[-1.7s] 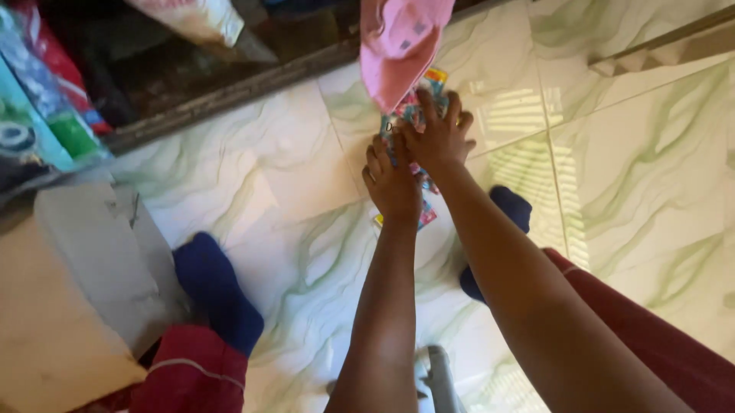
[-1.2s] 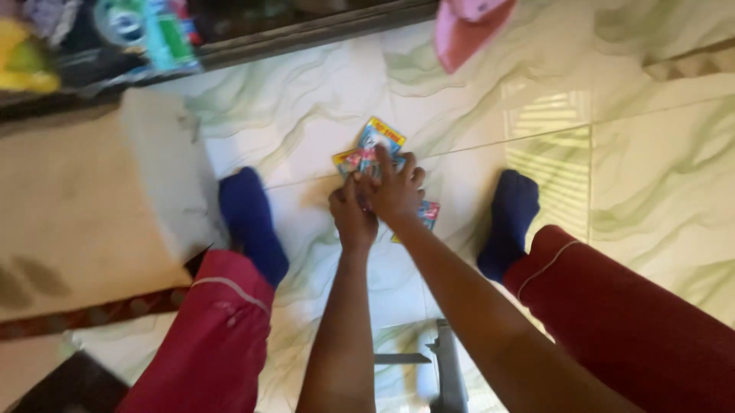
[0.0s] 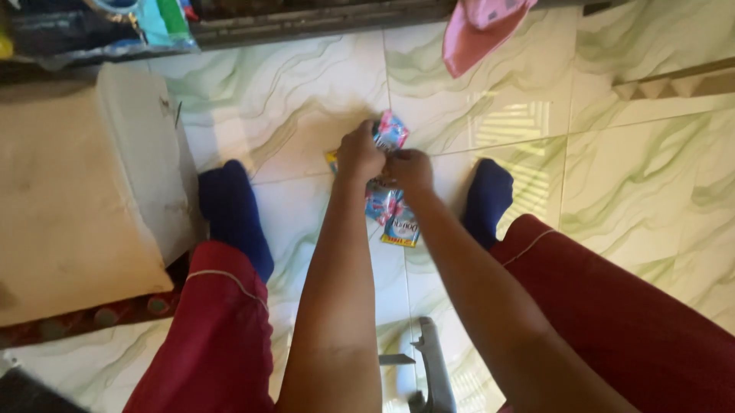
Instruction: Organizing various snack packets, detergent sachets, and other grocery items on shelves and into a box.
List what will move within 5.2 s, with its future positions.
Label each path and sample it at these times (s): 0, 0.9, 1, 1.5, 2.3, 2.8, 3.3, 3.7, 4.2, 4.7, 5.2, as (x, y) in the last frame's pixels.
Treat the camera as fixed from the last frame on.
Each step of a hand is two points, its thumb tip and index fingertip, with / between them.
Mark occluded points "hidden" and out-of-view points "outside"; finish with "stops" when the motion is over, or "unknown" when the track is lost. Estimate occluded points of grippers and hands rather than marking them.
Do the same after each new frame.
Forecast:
stack of blue Downy sachets: (386, 143) (424, 192) (417, 231) (382, 311) (357, 170) (363, 171) (371, 179) (395, 167) (396, 186) (420, 223) (421, 224)
left hand: (383, 149)/(371, 126) (398, 213)/(413, 194) (377, 248)/(414, 218) (388, 323)/(390, 288) (374, 187)/(374, 186) (376, 184)/(368, 167) (354, 193)/(349, 175) (375, 169)/(373, 154) (394, 199)/(391, 177) (414, 230)/(387, 203) (418, 230)/(394, 211)
right hand: (388, 159)/(390, 159) (489, 178)/(489, 168) (476, 235)/(501, 201) (429, 320)/(455, 284) (401, 196)/(400, 196) (401, 187)/(403, 177) (385, 187)/(388, 182) (399, 180)/(399, 184) (401, 211)/(403, 204) (424, 228)/(425, 220) (429, 237)/(428, 231)

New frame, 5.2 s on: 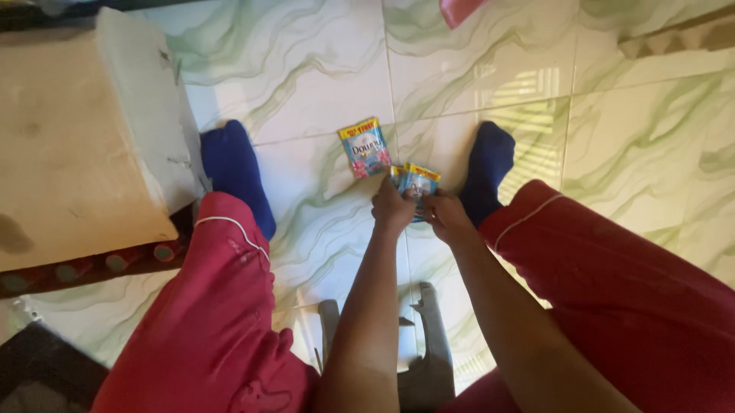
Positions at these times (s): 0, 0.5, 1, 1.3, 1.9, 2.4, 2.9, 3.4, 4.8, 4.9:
stack of blue Downy sachets: (416, 185) (374, 153) (371, 156) (370, 135) (367, 142) (365, 131) (359, 146) (326, 169) (341, 143) (345, 136)
left hand: (412, 189)/(390, 171) (378, 165)/(341, 156) (376, 175)/(364, 159) (369, 156)/(350, 122) (362, 160)/(350, 130) (366, 147)/(349, 130) (362, 154)/(358, 146) (328, 172)/(321, 155) (330, 145)/(350, 136) (330, 140)/(352, 128)
right hand: (423, 197)/(422, 192) (394, 156)/(392, 146) (382, 166)/(381, 158) (379, 155)/(386, 119) (373, 154)/(380, 129) (372, 144)/(385, 126) (368, 153)/(372, 149) (376, 144)/(385, 113) (363, 135)/(377, 108) (373, 127)/(384, 122)

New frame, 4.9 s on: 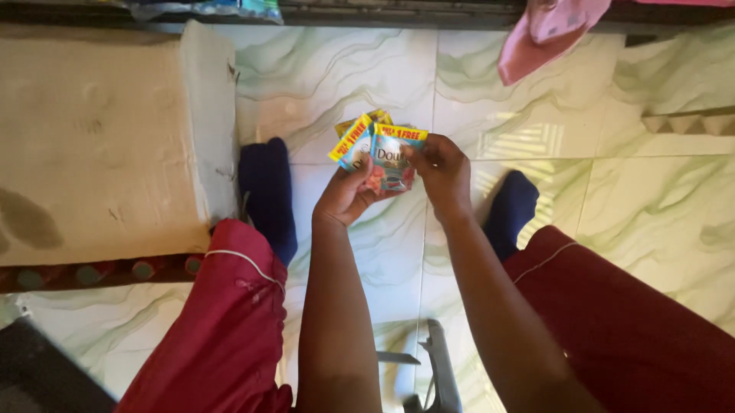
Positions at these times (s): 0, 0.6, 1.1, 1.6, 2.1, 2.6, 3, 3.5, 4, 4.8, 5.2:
stack of blue Downy sachets: (379, 155) (387, 157) (388, 153) (381, 147) (351, 164) (351, 174) (402, 154) (520, 263) outside hidden hidden
left hand: (366, 157)/(385, 148) (367, 147)/(389, 147) (386, 155)/(388, 142) (383, 164)/(388, 151) (357, 165)/(355, 151) (357, 175)/(352, 156) (394, 169)/(406, 158) (520, 258)/(526, 195) outside unknown
right hand: (407, 151)/(416, 147) (405, 147)/(412, 135) (407, 146)/(416, 143) (399, 149)/(408, 134) (409, 165)/(431, 153) (413, 160)/(410, 154) (417, 174)/(446, 137) (502, 401)/(672, 257) unknown

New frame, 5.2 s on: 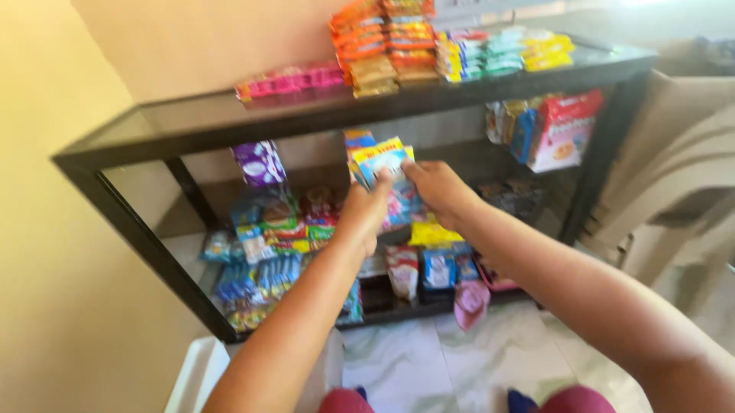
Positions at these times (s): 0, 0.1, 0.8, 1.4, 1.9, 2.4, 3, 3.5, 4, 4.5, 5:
stack of blue Downy sachets: (385, 178) (367, 141) (306, 72) (305, 85) (312, 83) (314, 88) (314, 86) (318, 90) (331, 98) hidden hidden
left hand: (384, 169)/(393, 176) (360, 128)/(368, 147) (287, 60)/(282, 71) (287, 66)/(290, 86) (293, 68)/(288, 74) (298, 71)/(280, 68) (303, 74)/(290, 75) (304, 72)/(287, 68) (320, 93)/(312, 98) (359, 178)/(352, 178) (403, 261)/(395, 260)
right hand: (403, 163)/(395, 178) (383, 125)/(379, 146) (314, 57)/(321, 64) (311, 58)/(322, 48) (323, 97)/(314, 80) (326, 105)/(321, 94) (327, 103)/(328, 98) (336, 103)/(329, 103) unknown

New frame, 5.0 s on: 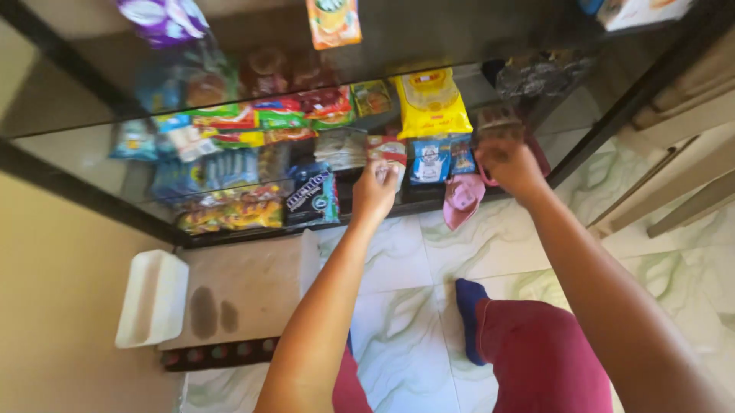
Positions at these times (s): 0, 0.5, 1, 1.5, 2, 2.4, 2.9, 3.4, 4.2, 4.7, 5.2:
yellow noodle pack: (431, 103) (418, 86) (396, 117) (184, 196) (89, 152) (111, 125) (111, 135) (90, 144) (153, 155) stops
green-yellow seasoning sachets: (371, 98) (371, 98) (371, 98) (371, 98) (371, 98) (371, 98) (371, 98) (371, 98) (367, 84) (360, 84) (366, 78)
left hand: (396, 165)/(383, 160) (417, 105)/(406, 106) (405, 150)/(393, 138) (221, 223)/(210, 217) (122, 175)/(90, 171) (105, 149)/(73, 135) (120, 158)/(77, 134) (132, 172)/(95, 161) (365, 110)/(356, 98) (369, 101)/(339, 89) (368, 98)/(342, 90)
right hand: (477, 157)/(475, 146) (445, 93)/(451, 101) (430, 146)/(433, 127) (253, 201)/(252, 182) (147, 158)/(140, 143) (140, 138)/(141, 115) (142, 166)/(148, 126) (158, 171)/(157, 144) (396, 77)/(399, 76) (371, 89)/(372, 87) (370, 77)/(367, 74)

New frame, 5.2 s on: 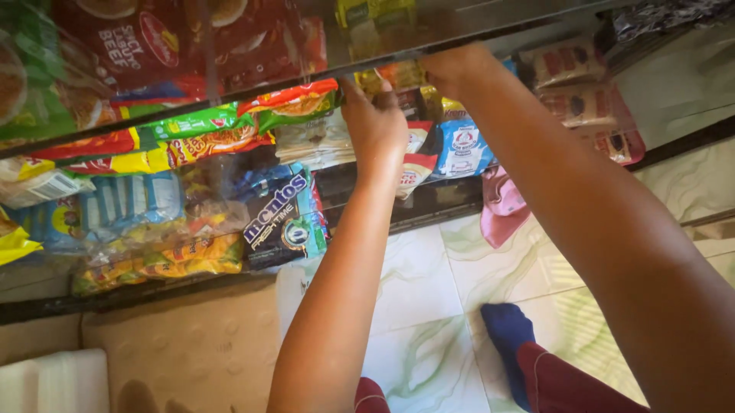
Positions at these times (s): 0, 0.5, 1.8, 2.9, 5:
green-yellow seasoning sachets: (381, 40) (416, 64) (651, 171) outside hidden
left hand: (386, 80)/(338, 63) (408, 107)/(383, 65) (575, 236)/(477, 148) outside unknown
right hand: (390, 39)/(384, 32) (430, 86)/(430, 68) (659, 229)/(617, 154) outside unknown

